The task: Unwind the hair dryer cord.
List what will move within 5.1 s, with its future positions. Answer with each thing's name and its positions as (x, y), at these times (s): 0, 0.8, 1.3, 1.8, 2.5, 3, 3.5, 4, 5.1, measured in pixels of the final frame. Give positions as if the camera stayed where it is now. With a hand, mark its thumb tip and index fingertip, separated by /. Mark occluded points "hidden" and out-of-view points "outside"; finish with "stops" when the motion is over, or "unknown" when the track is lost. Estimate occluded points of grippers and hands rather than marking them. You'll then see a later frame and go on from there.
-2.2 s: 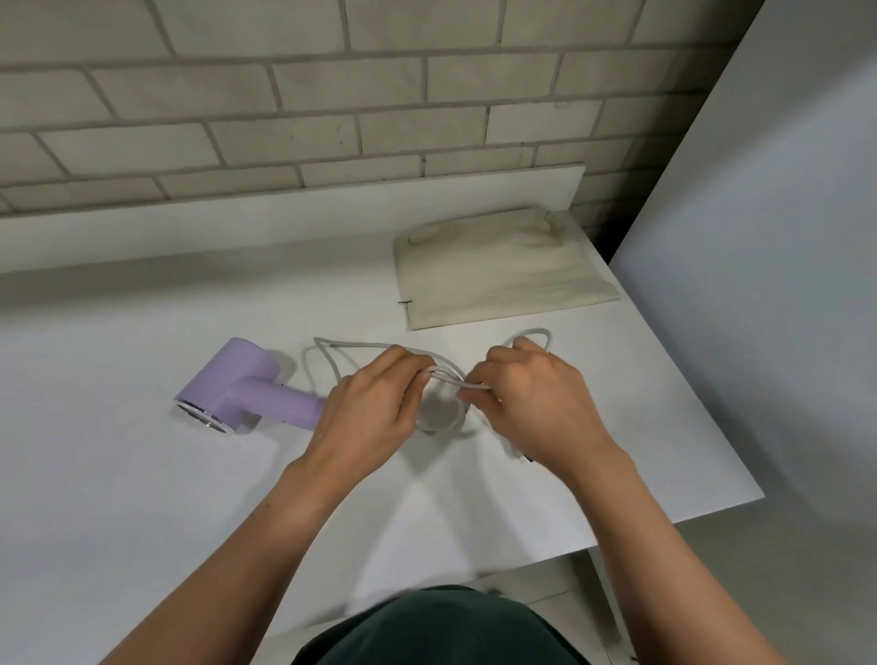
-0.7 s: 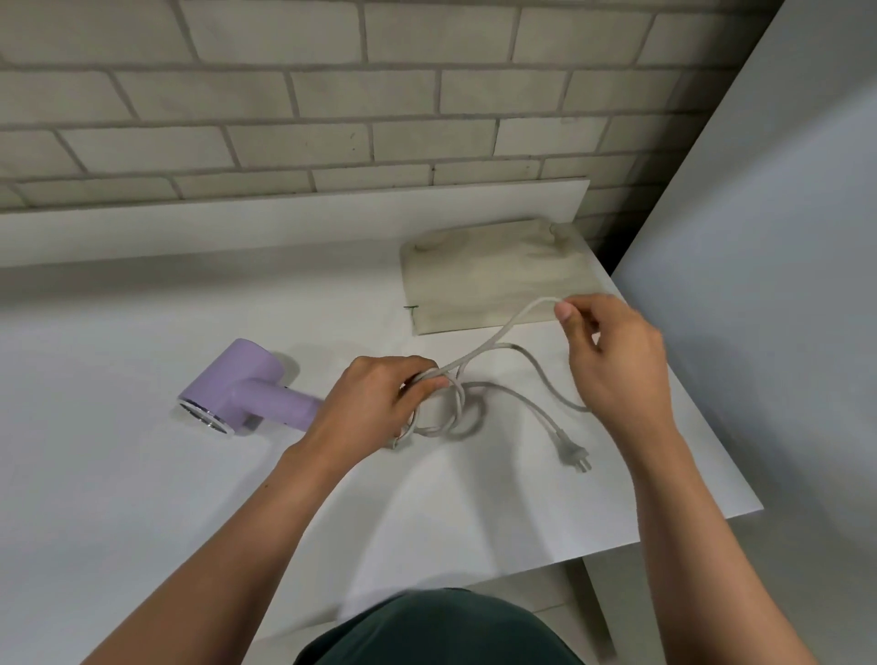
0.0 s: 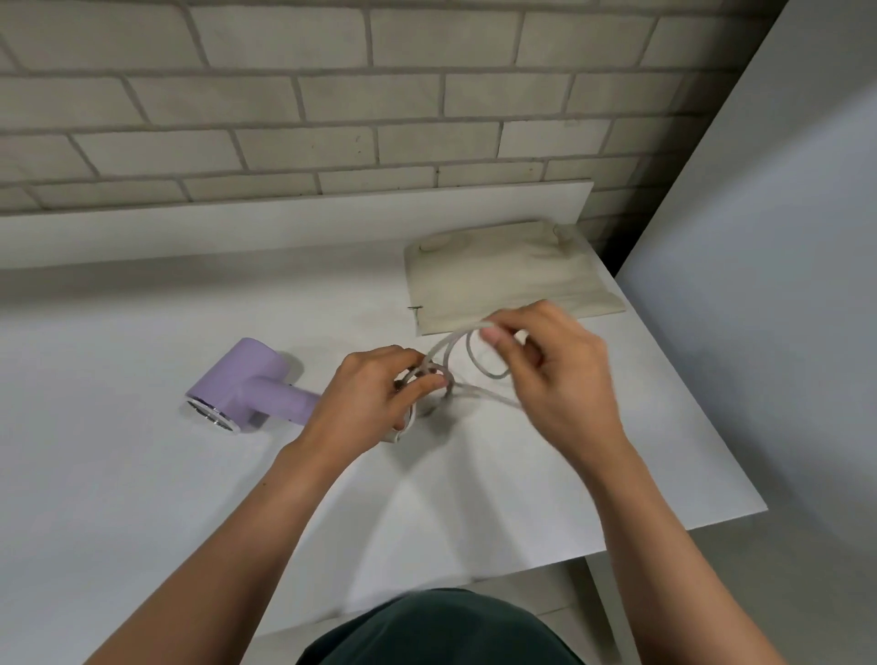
purple hair dryer: (249, 388) (249, 388) (249, 388) (249, 388) (249, 388) (249, 388) (249, 388) (249, 388) (219, 384)
grey hair dryer cord: (452, 370) (463, 393) (453, 399) (464, 383) (490, 439) (446, 397) (445, 389) (427, 390) (414, 389)
left hand: (439, 373)/(428, 380) (454, 392)/(459, 396) (456, 380)/(447, 385) (452, 376)/(440, 400) (434, 347)/(442, 389) (429, 384)/(399, 299) (420, 372)/(390, 301) (396, 339)/(394, 332) (408, 329)/(401, 337)
right hand: (494, 325)/(489, 328) (558, 291)/(549, 289) (471, 375)/(459, 373) (559, 297)/(552, 278) (573, 282)/(564, 273) (528, 371)/(519, 372) (442, 417)/(439, 429) (431, 411)/(434, 411) (412, 399)/(427, 396)

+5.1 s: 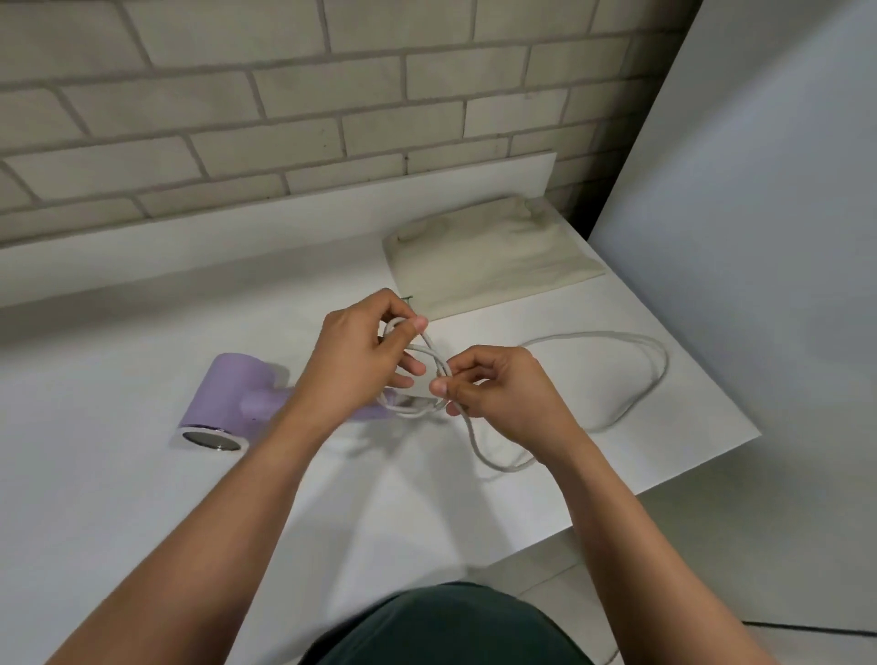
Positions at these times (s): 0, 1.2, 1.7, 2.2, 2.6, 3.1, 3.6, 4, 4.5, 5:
purple hair dryer: (244, 402) (308, 394) (334, 397) (344, 392) (344, 393) (346, 400) (351, 398) (369, 390) (363, 401) (363, 397)
grey hair dryer cord: (436, 377) (430, 357) (442, 354) (445, 357) (455, 365) (452, 373) (450, 352) (458, 350) (462, 369) (434, 366)
left hand: (422, 318)/(415, 327) (408, 299)/(380, 303) (409, 326)/(432, 267) (388, 276)/(380, 253) (438, 309)/(411, 315) (433, 330)/(430, 322) (422, 318)/(441, 272) (428, 271)/(414, 267) (451, 322)/(450, 307) (403, 259)/(393, 241)
right hand: (434, 388)/(447, 382) (434, 350)/(429, 356) (453, 356)/(444, 359) (458, 354)/(448, 360) (459, 341)/(449, 342) (456, 344)/(447, 346) (462, 344)/(456, 354) (476, 325)/(464, 316) (477, 342)/(465, 340) (479, 346)/(469, 345)

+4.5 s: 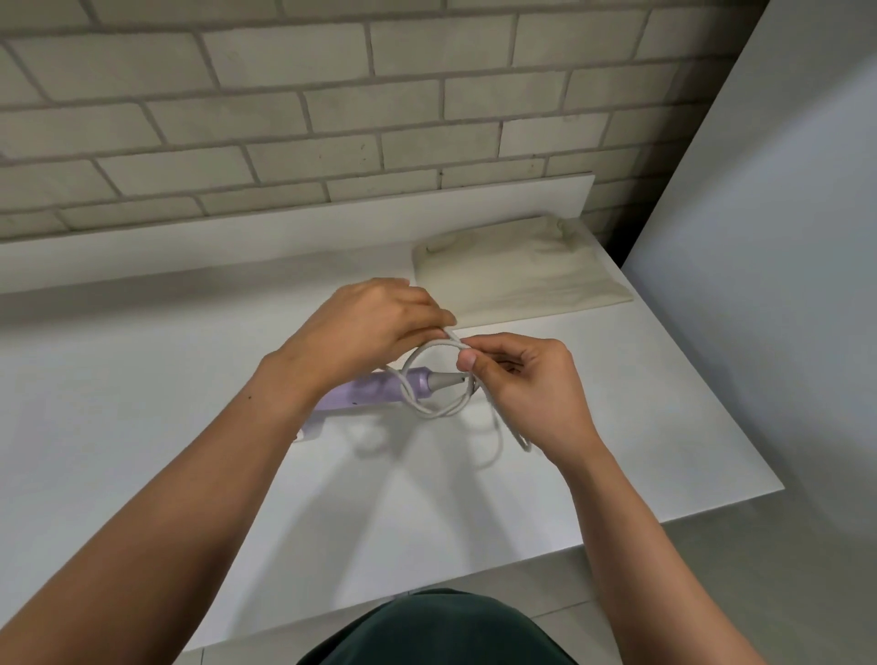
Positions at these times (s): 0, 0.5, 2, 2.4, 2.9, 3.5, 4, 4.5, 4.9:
purple hair dryer: (347, 395) (350, 392) (363, 392) (370, 388) (355, 391) (298, 379) (345, 411) (290, 391) (295, 393)
grey hair dryer cord: (452, 377) (428, 371) (436, 381) (439, 380) (450, 357) (450, 393) (455, 385) (463, 375) (463, 348)
left hand: (444, 330)/(450, 317) (408, 268)/(403, 250) (455, 322)/(469, 311) (448, 314)/(466, 297) (422, 308)/(434, 300) (493, 347)/(506, 352) (407, 338)/(401, 361) (434, 367)/(441, 356) (434, 350)/(442, 346)
right hand: (469, 352)/(458, 349) (471, 357)/(463, 355) (480, 346)/(477, 348) (481, 347)/(482, 352) (500, 364)/(500, 362) (496, 395)/(470, 372) (514, 401)/(486, 390) (496, 417)/(451, 399) (460, 350)/(460, 339)

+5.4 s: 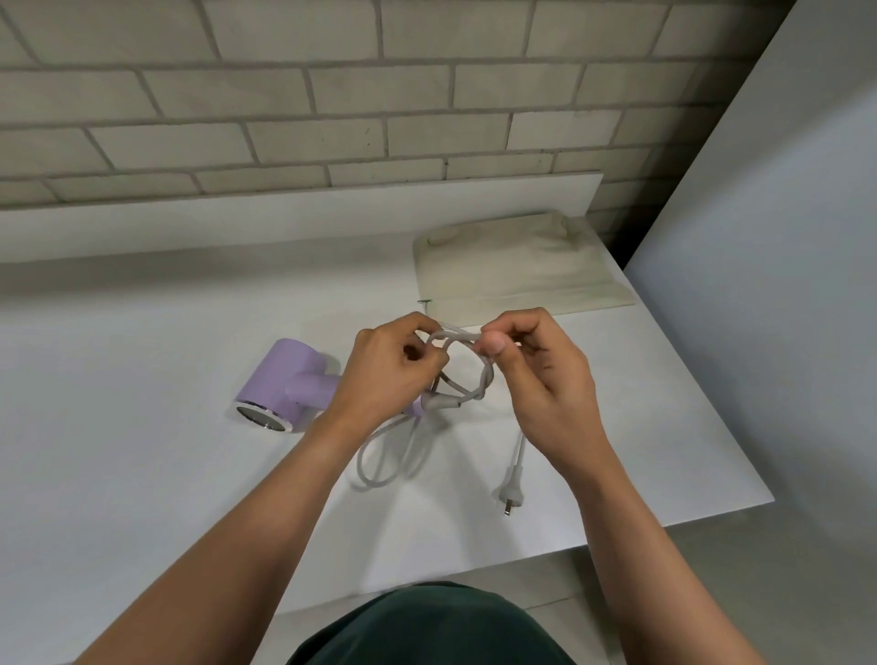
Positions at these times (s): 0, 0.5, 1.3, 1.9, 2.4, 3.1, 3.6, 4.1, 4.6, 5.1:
purple hair dryer: (290, 385) (296, 385) (291, 394) (271, 399) (269, 398) (256, 404) stops
grey hair dryer cord: (463, 350) (467, 395) (482, 365) (470, 369) (488, 355) (453, 389) (472, 386) (480, 386) (468, 386) (469, 390)
left hand: (432, 351)/(446, 349) (449, 352)/(464, 366) (467, 381)/(474, 347) (457, 379)/(452, 381) (450, 381)/(436, 360) (437, 366)/(436, 353) (447, 377)/(444, 376) (459, 380)/(460, 380) (449, 371)/(454, 375) (443, 369)/(447, 371)
right hand: (492, 334)/(488, 338) (477, 337)/(483, 316) (552, 313)/(551, 290) (479, 331)/(476, 329) (561, 281)/(560, 280) (476, 355)/(480, 358) (494, 346)/(494, 350) (544, 288)/(544, 290) (526, 354)/(487, 288) (510, 272)/(509, 266)

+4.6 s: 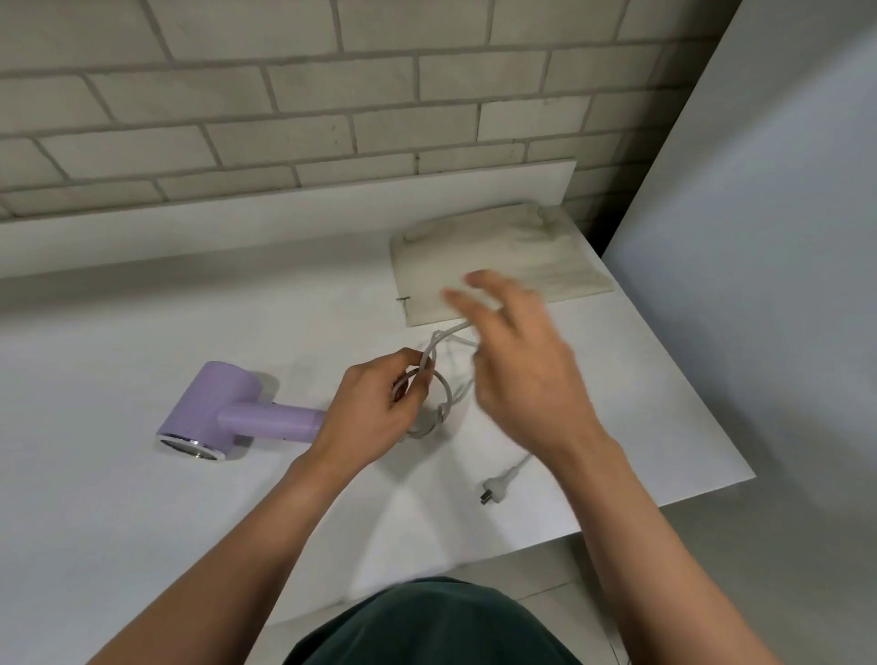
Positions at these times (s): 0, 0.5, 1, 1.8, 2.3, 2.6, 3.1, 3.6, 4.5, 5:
grey hair dryer cord: (443, 384) (442, 389) (421, 367) (445, 377) (479, 383) (487, 392) (471, 398) (460, 388) (451, 378) (459, 398)
left hand: (424, 369)/(430, 374) (418, 368)/(424, 369) (382, 324)/(386, 349) (429, 359)/(428, 352) (449, 388)/(440, 368) (459, 408)/(461, 385) (435, 374)/(432, 389) (422, 354)/(428, 339) (412, 365)/(419, 352) (428, 429)/(441, 417)
right hand: (497, 349)/(454, 285) (473, 267)/(472, 261) (567, 336)/(549, 310) (504, 154)/(486, 163) (644, 223)/(628, 222) (647, 219)/(629, 214) (592, 328)/(592, 255) (478, 341)/(470, 341) (470, 438)/(457, 425) (473, 379)/(467, 385)

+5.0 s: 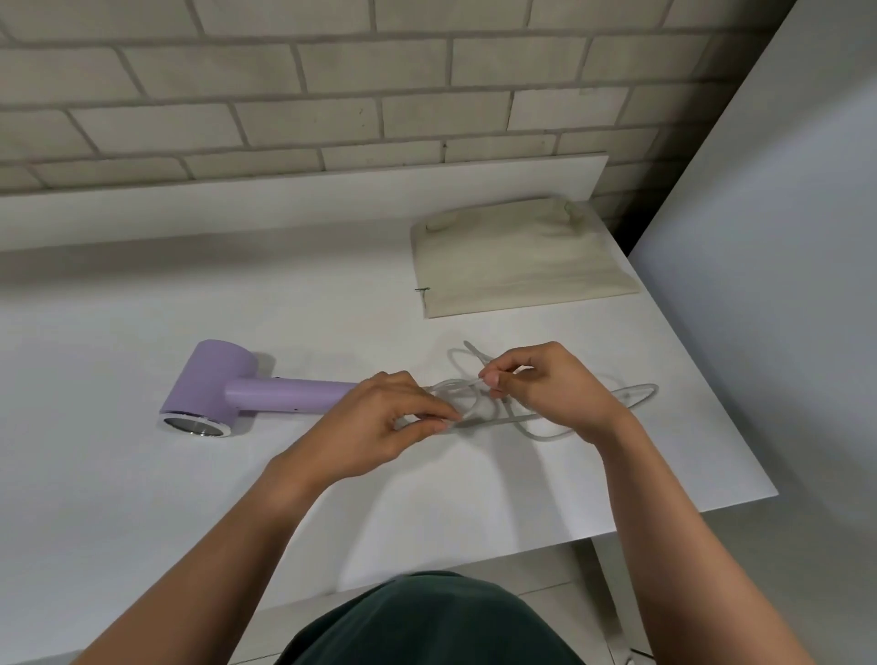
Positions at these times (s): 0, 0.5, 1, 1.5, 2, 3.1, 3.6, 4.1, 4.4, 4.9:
purple hair dryer: (236, 394) (236, 394) (236, 394) (236, 394) (236, 394) (220, 389) (213, 380) stops
grey hair dryer cord: (477, 395) (468, 394) (456, 404) (442, 398) (438, 384) (437, 407) (456, 415) (449, 400) (462, 402) (459, 424)
left hand: (444, 424)/(458, 413) (441, 389)/(438, 393) (430, 394)/(434, 386) (441, 367)/(446, 373) (397, 318)/(403, 328) (372, 298)/(385, 296) (425, 328)/(432, 320) (395, 319)/(408, 278) (414, 297)/(408, 301) (366, 273)/(361, 282)
right hand: (491, 376)/(485, 382) (484, 373)/(479, 383) (470, 405)/(461, 370) (444, 405)/(466, 409) (441, 393)/(464, 396) (442, 378)/(467, 377) (446, 375)/(471, 374) (452, 352)/(467, 357) (447, 354)/(471, 358) (455, 352)/(466, 355)

